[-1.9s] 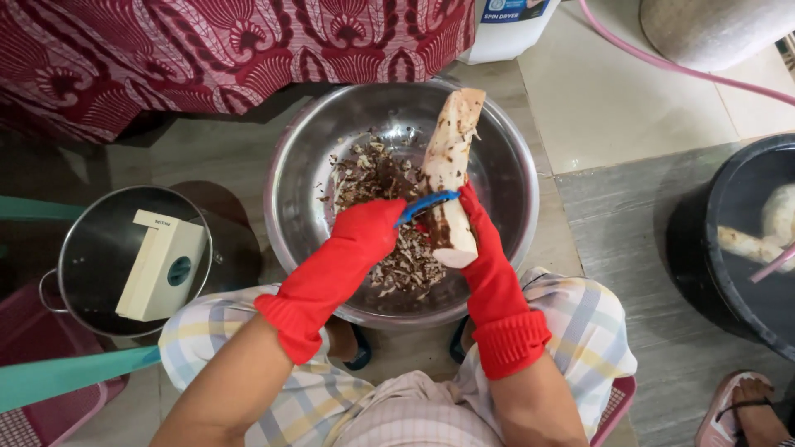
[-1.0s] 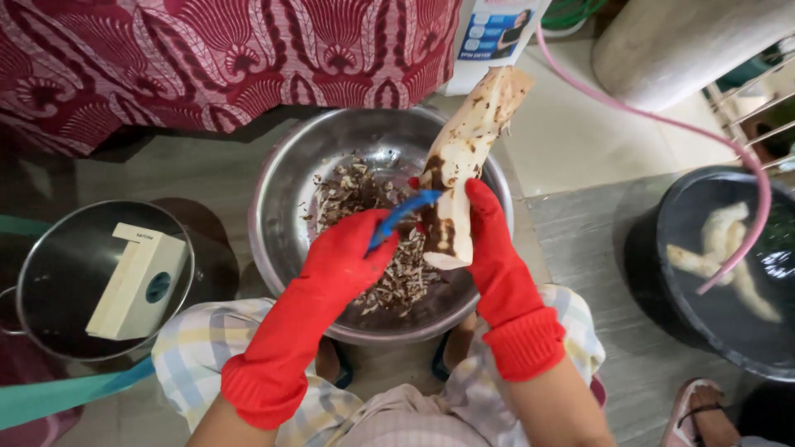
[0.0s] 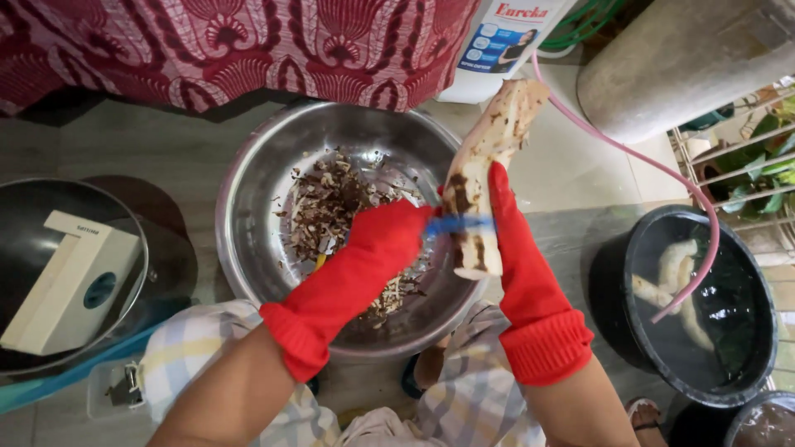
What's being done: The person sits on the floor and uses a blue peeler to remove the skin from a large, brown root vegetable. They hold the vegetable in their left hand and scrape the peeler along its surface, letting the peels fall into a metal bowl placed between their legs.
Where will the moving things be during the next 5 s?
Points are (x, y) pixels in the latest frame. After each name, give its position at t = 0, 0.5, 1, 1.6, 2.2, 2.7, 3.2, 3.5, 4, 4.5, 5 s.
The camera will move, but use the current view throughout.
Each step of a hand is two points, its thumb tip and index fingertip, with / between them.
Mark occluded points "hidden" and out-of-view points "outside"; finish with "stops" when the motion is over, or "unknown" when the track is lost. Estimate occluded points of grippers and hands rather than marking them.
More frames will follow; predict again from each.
blue vegetable peeler: (442, 225) (430, 181) (437, 224) (448, 247) (446, 235) (447, 230) (439, 209) (436, 202) (429, 153) (433, 215) (433, 187)
large partly peeled cassava root: (478, 176) (464, 188) (478, 176) (495, 166) (491, 176) (484, 175) (472, 181) (467, 185) (452, 196) (464, 194) (463, 203)
left hand: (418, 242)/(424, 228) (410, 206)/(412, 172) (411, 245)/(410, 238) (422, 257)/(415, 254) (422, 240)/(421, 238) (429, 246)/(425, 230) (414, 221)/(418, 222) (421, 207)/(419, 192) (413, 187)/(417, 164) (413, 236)/(417, 219) (417, 206)/(415, 190)
right hand: (501, 169)/(444, 182) (486, 188)/(460, 204) (505, 163)/(450, 174) (501, 140)/(512, 147) (483, 141)/(502, 152) (492, 157)/(491, 157) (496, 165)/(455, 167) (472, 173)/(434, 190) (425, 248)/(436, 275) (500, 277)/(501, 292) (509, 244)/(488, 257)

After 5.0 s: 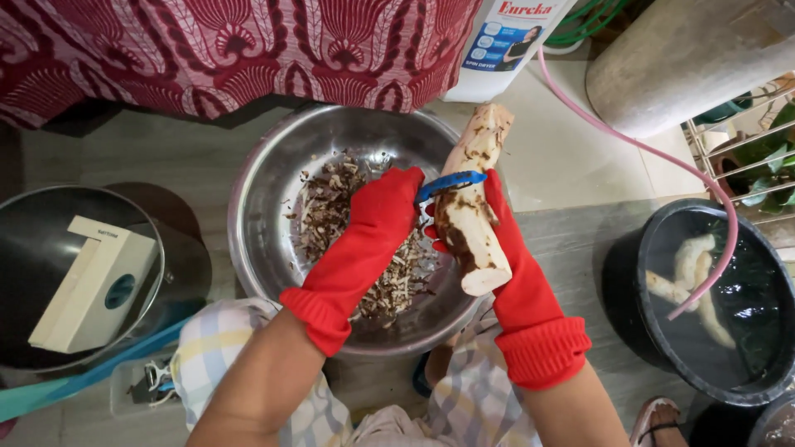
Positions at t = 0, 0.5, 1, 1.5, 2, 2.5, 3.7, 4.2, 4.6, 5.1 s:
blue vegetable peeler: (436, 186) (425, 171) (417, 195) (403, 172) (420, 197) (418, 200) (330, 148) (377, 140) (417, 239) (419, 200)
large partly peeled cassava root: (465, 200) (457, 206) (436, 211) (439, 212) (451, 210) (447, 216) (437, 205) (432, 235) (438, 233) (444, 226)
left hand: (421, 205)/(418, 189) (416, 201)/(408, 195) (389, 207)/(390, 201) (384, 207)/(389, 185) (389, 227)/(396, 228) (379, 212)/(397, 219) (355, 159)/(354, 161) (394, 163)/(380, 142) (401, 246)/(396, 253) (397, 213)/(404, 194)
right hand: (512, 240)/(491, 253) (480, 189)/(449, 198) (425, 223)/(431, 186) (426, 212)/(426, 204) (482, 284)/(479, 300) (454, 308)/(457, 196) (486, 213)/(457, 184) (415, 256)/(425, 195) (418, 249)/(434, 189) (427, 234)/(441, 191)

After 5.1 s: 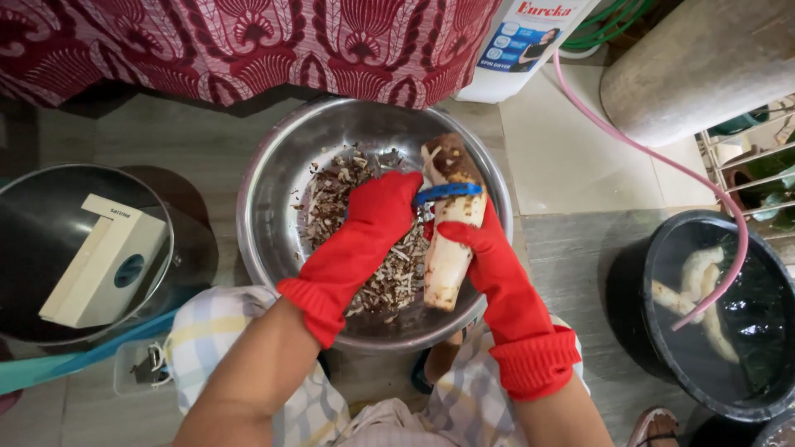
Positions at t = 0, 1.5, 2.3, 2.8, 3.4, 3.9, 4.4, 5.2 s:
blue vegetable peeler: (431, 194) (426, 194) (408, 158) (422, 207) (414, 179) (411, 183) (406, 181) (405, 202)
large partly peeled cassava root: (456, 220) (446, 217) (436, 224) (444, 220) (437, 212) (438, 218) stops
left hand: (408, 205)/(416, 187) (399, 221)/(404, 209) (407, 194)/(395, 198) (391, 219)/(395, 218) (401, 210)/(400, 182) (396, 220)/(386, 196) (387, 211)/(390, 192) (393, 231)/(387, 196)
right hand: (438, 227)/(455, 185) (409, 238)/(443, 185) (406, 248)/(438, 190) (421, 222)/(443, 172) (414, 253)/(446, 182) (427, 258)/(440, 209) (424, 256)/(444, 191) (427, 251)/(449, 188)

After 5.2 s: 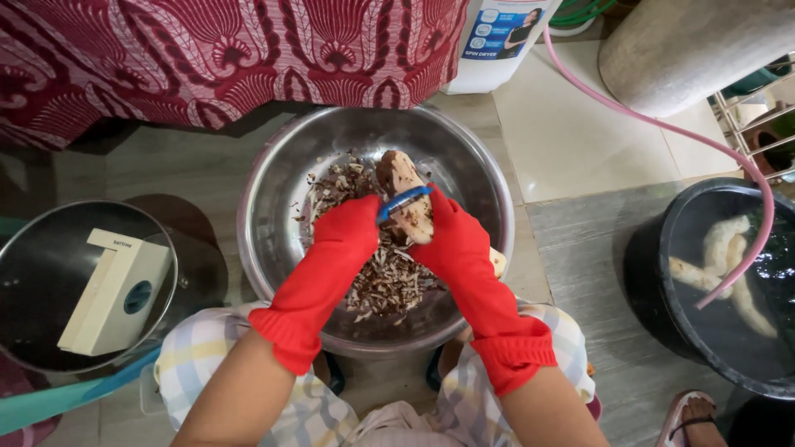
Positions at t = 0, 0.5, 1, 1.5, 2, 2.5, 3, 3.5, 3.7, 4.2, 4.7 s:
blue vegetable peeler: (394, 202) (388, 186) (380, 181) (362, 168) (365, 159) (374, 163) (385, 173) (380, 175) (369, 159) (401, 192) (368, 156)
left hand: (384, 233)/(376, 199) (374, 218)/(371, 195) (362, 211)/(360, 189) (356, 197)/(352, 185) (360, 191)/(351, 180) (367, 198)/(364, 178) (379, 206)/(381, 198) (371, 195)/(360, 187) (368, 202)/(355, 185) (388, 231)/(394, 215) (361, 195)/(361, 176)
right hand: (412, 250)/(430, 185) (418, 255)/(426, 188) (418, 258)/(423, 192) (405, 267)/(420, 197) (389, 256)/(413, 195) (385, 256)/(411, 200) (389, 241)/(415, 189) (388, 242)/(419, 183) (389, 244)/(419, 183) (409, 228)/(424, 193) (404, 236)/(418, 196)

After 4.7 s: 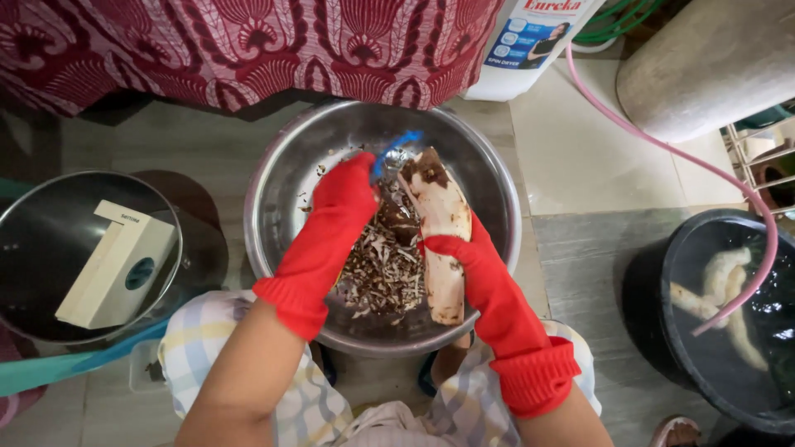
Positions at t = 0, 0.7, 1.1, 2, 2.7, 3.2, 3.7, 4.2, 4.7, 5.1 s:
blue vegetable peeler: (386, 153) (388, 159) (399, 178) (401, 162) (409, 163) (409, 167) (421, 175) (415, 164) (422, 176) (405, 146)
large partly peeled cassava root: (446, 231) (446, 232) (447, 234) (449, 230) (450, 229) (453, 227) (462, 232) (466, 237) (459, 231) (455, 232)
left hand: (376, 192)/(377, 172) (374, 194)/(376, 175) (386, 208)/(385, 189) (407, 188)/(397, 179) (405, 184)/(406, 158) (403, 179)/(409, 155) (410, 188)/(414, 155) (406, 186)/(413, 168) (411, 190)/(417, 159) (393, 171)/(398, 159)
right hand: (422, 238)/(437, 199) (426, 239)/(435, 202) (431, 232)/(435, 202) (416, 237)/(441, 189) (413, 237)/(442, 187) (433, 238)/(447, 196) (452, 245)/(453, 201) (460, 256)/(450, 218) (434, 256)/(454, 187) (428, 252)/(453, 185)

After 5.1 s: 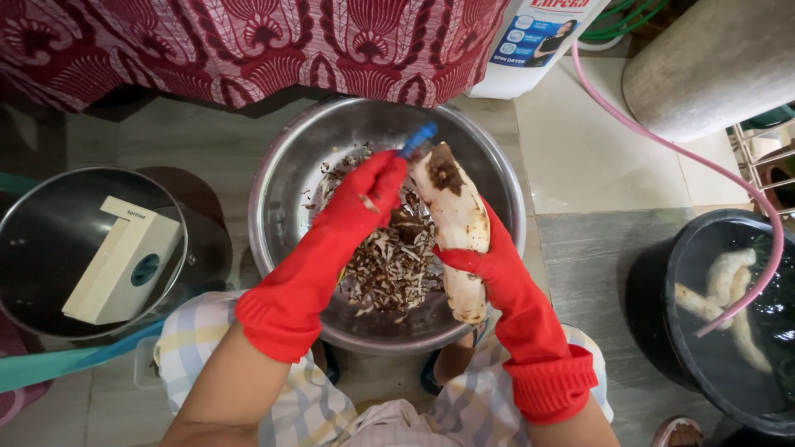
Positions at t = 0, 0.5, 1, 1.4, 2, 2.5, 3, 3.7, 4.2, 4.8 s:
blue vegetable peeler: (412, 144) (436, 195) (427, 174) (405, 138) (416, 151) (419, 155) (435, 186) (411, 148) (414, 156) (427, 177)
large partly peeled cassava root: (462, 230) (455, 224) (455, 224) (447, 216) (445, 216) (445, 217) (447, 217) (441, 219) (441, 225) (446, 229)
left hand: (401, 168)/(405, 157) (427, 207)/(409, 158) (418, 187)/(420, 162) (400, 159)/(402, 155) (411, 171)/(396, 176) (417, 181)/(405, 179) (421, 200)/(415, 217) (407, 173)/(394, 174) (411, 184)/(397, 178) (424, 203)/(422, 211)
right hand: (435, 250)/(460, 183) (420, 265)/(449, 194) (424, 277)/(456, 197) (430, 269)/(467, 188) (422, 263)/(456, 185) (426, 259)/(461, 186) (428, 264)/(457, 189) (414, 264)/(451, 192) (420, 267)/(451, 201) (414, 259)/(441, 202)

